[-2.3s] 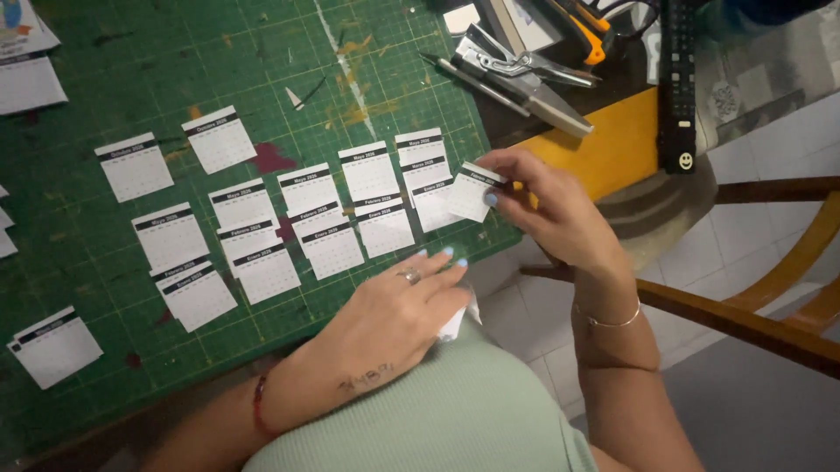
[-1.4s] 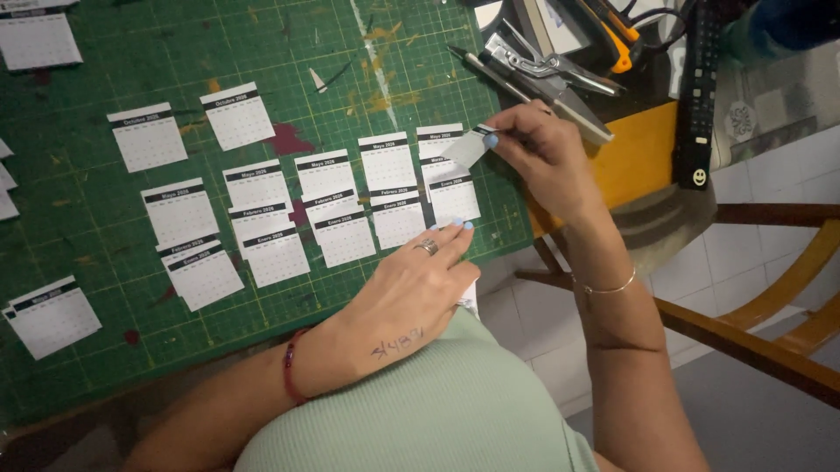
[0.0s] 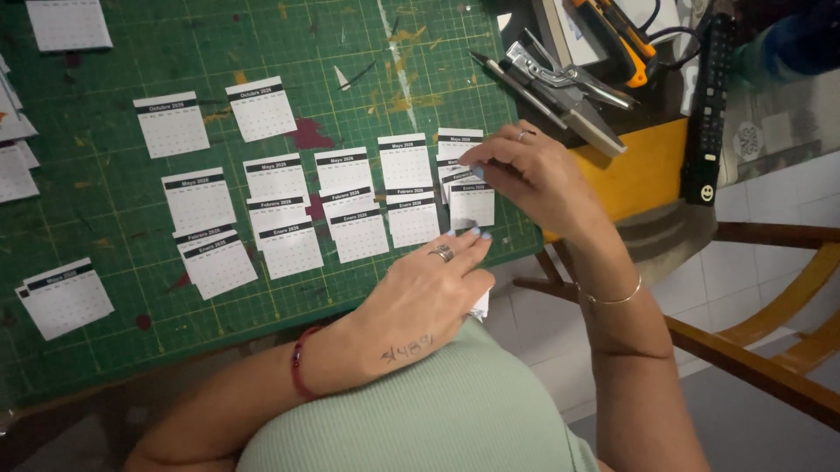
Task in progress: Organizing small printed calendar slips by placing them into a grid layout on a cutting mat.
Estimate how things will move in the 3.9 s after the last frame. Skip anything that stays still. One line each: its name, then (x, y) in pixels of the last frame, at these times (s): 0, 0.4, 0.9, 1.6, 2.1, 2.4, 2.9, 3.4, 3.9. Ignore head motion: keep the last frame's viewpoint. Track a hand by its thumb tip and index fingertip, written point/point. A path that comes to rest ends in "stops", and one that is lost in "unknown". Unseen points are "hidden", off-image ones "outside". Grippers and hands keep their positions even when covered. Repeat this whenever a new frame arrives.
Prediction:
stack of small calendar slips: (480, 304) (475, 303) (473, 303) (370, 260) (385, 278) (380, 290) (350, 300) (272, 296) (238, 301)
Agosto calendar slip: hidden hidden hidden hidden hidden (388, 295) (417, 276) (423, 138) (365, 91)
left hand: (476, 285)/(482, 284) (465, 286)/(477, 280) (465, 294)/(488, 285) (382, 283)/(406, 217) (408, 303)/(417, 255) (417, 313)/(426, 266) (375, 312)/(391, 271) (276, 308)/(302, 258) (245, 310)/(267, 264)
right hand: (484, 173)/(467, 163) (484, 178)/(473, 167) (510, 185)/(498, 166) (490, 229)/(491, 202) (405, 288)/(413, 250) (413, 308)/(414, 291) (450, 265)/(423, 258) (457, 125)/(438, 121) (390, 70)/(377, 70)

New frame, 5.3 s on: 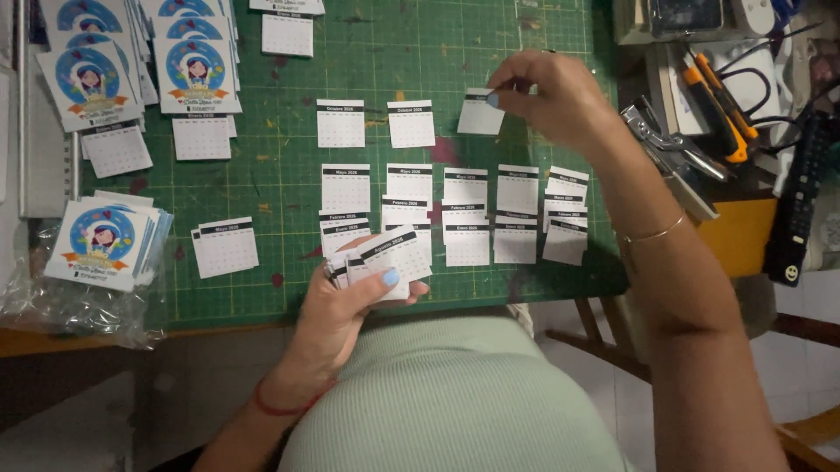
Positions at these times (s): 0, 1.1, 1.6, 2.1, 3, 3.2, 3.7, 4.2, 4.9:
stack of small calendar slips: (381, 264) (359, 260) (373, 248) (399, 239) (394, 250) (386, 256) (375, 262) (387, 247) (422, 181)
Agosto calendar slip: (482, 111) (463, 78) (466, 104) stops
Agosto calendar slip: hidden hidden hidden hidden (438, 234) (452, 202) (438, 204) (447, 93) (417, 85)
Agosto calendar slip: hidden hidden hidden hidden hidden hidden (428, 224) (472, 184) (472, 184)
left hand: (392, 275)/(391, 243) (370, 271)/(369, 236) (383, 261)/(393, 230) (408, 255)/(417, 221) (425, 260)/(425, 216) (413, 268)/(415, 226) (396, 272)/(405, 236) (400, 264)/(422, 216) (420, 200)/(459, 188)
right hand: (502, 96)/(492, 89) (479, 57)/(469, 56) (477, 87)/(472, 79) (475, 91)/(477, 72) (447, 221)/(446, 219) (470, 188)/(466, 190) (455, 194)/(451, 196) (473, 79)/(459, 71) (435, 65)/(421, 60)

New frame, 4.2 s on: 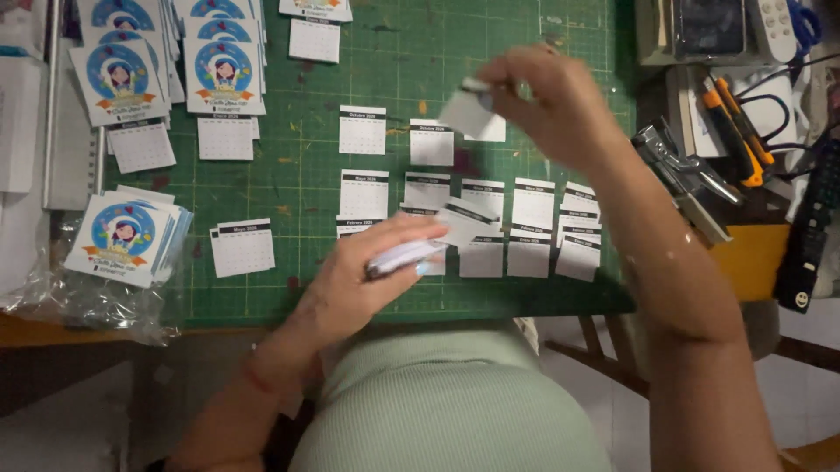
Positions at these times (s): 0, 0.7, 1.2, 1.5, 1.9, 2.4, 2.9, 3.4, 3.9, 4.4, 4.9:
stack of small calendar slips: (406, 258) (441, 193) (442, 192) (439, 189) (383, 143) (337, 176) (340, 179) (341, 178) (406, 191) (492, 227) (479, 240)
Agosto calendar slip: (469, 108) (436, 97) (429, 105) stops
Agosto calendar slip: (463, 222) (463, 222) (463, 222) (490, 192) (440, 126) (367, 66) (362, 96) (366, 101) stops
left hand: (417, 276)/(441, 229) (439, 213)/(477, 202) (441, 210)/(479, 199) (442, 207)/(479, 192) (397, 166)/(427, 131) (333, 193)/(361, 180) (339, 193)/(364, 180) (335, 195)/(367, 174) (431, 205)/(435, 169) (522, 239)/(514, 206) (513, 252)/(509, 219)
right hand: (496, 95)/(483, 86) (457, 78)/(443, 73) (437, 81)/(425, 77) (446, 78)/(419, 65) (457, 109)/(444, 101) (396, 53)/(405, 67) (376, 78)/(393, 86) (377, 92)/(388, 73) (457, 160)/(460, 153) (537, 202)/(535, 203) (550, 207)/(535, 204)

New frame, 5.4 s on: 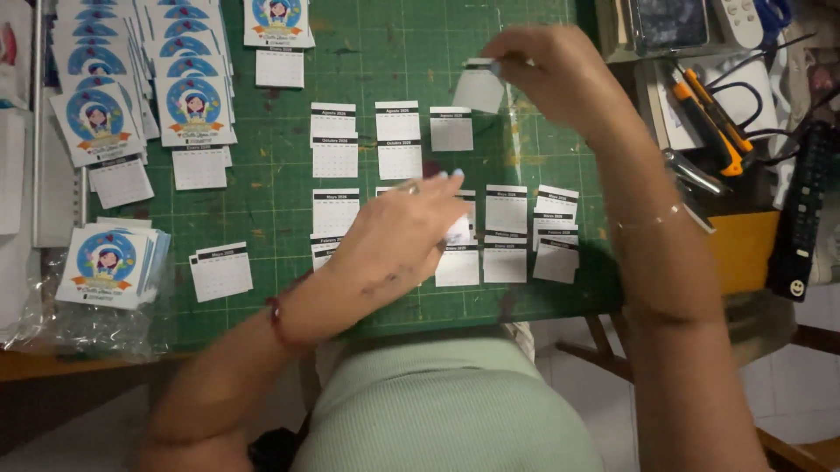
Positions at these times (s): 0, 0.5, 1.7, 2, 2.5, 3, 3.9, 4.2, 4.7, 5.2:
stack of small calendar slips: (457, 231) (453, 195) (452, 197) (452, 197) (454, 194) (439, 164) (344, 129) (364, 135) (365, 140) (343, 117)
Julio calendar slip: (479, 87) (468, 74) (463, 80) (463, 80) (485, 59) (483, 113) (450, 143) (452, 142) (434, 151) (434, 151)
left hand: (427, 230)/(461, 221) (431, 183)/(445, 190) (433, 173)/(440, 185) (434, 176)/(440, 184) (425, 168)/(443, 183) (408, 158)/(453, 141) (357, 128)/(377, 100) (380, 139)/(397, 116) (394, 142)/(395, 123) (366, 120)/(362, 94)
right hand: (505, 64)/(489, 61) (494, 57)/(475, 49) (485, 64)/(470, 59) (486, 63)/(470, 58) (513, 40)/(497, 26) (506, 94)/(493, 87) (465, 123)/(466, 122) (460, 118)/(469, 108) (394, 119)/(407, 110) (374, 88)/(388, 78)

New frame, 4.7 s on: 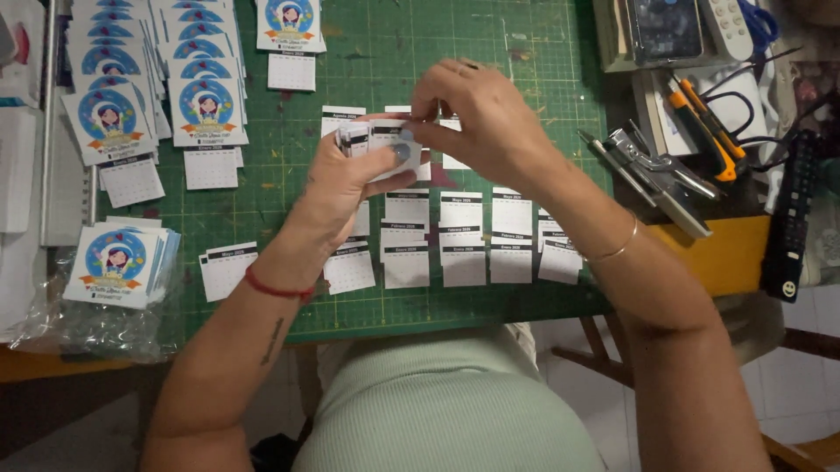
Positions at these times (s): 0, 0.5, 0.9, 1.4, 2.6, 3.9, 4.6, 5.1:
stack of small calendar slips: (381, 146) (359, 124) (335, 107) (336, 101) (338, 104) (406, 173) (270, 77) (290, 83)
Octubre calendar slip: (408, 160) (408, 160) (408, 160) (408, 160) (402, 173) (403, 91) (378, 107) (378, 107)
left hand: (409, 148)/(409, 130) (382, 127)/(377, 101) (351, 114)/(335, 86) (350, 111)/(335, 86) (351, 108)/(334, 81) (404, 188)/(426, 176) (286, 82)/(270, 57) (302, 84)/(285, 68)
right hand: (409, 126)/(422, 117) (393, 96)/(407, 86) (412, 99)/(405, 87) (426, 173)/(415, 140) (423, 175)/(418, 153) (427, 74)/(416, 70) (373, 129)/(370, 106) (358, 151)/(357, 140)

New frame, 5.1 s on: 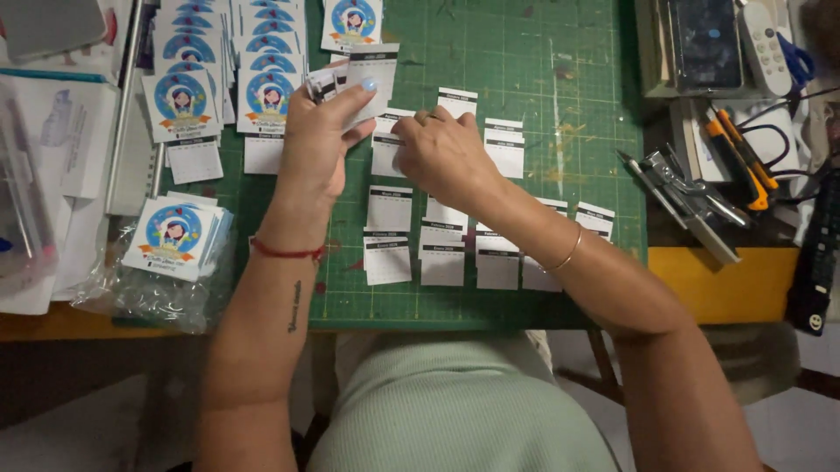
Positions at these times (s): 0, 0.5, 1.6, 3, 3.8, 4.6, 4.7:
stack of small calendar slips: (357, 83) (350, 79) (350, 81) (341, 78) (349, 84) stops
Agosto calendar slip: (390, 121) (390, 121) (390, 121) (404, 153) (397, 165) stops
Octubre calendar slip: (387, 157) (411, 74) (400, 112) stops
left hand: (370, 84)/(353, 68) (362, 85)/(352, 67) (362, 84)/(349, 65) (352, 81)/(340, 48) (361, 81)/(344, 52) (363, 87)/(350, 58) (361, 91)/(360, 63)
right hand: (407, 152)/(406, 142) (427, 65)/(432, 71) (413, 96)/(410, 93) (425, 146)/(430, 157) (411, 153)/(424, 154) (418, 167)/(407, 132) (431, 157)/(424, 133)

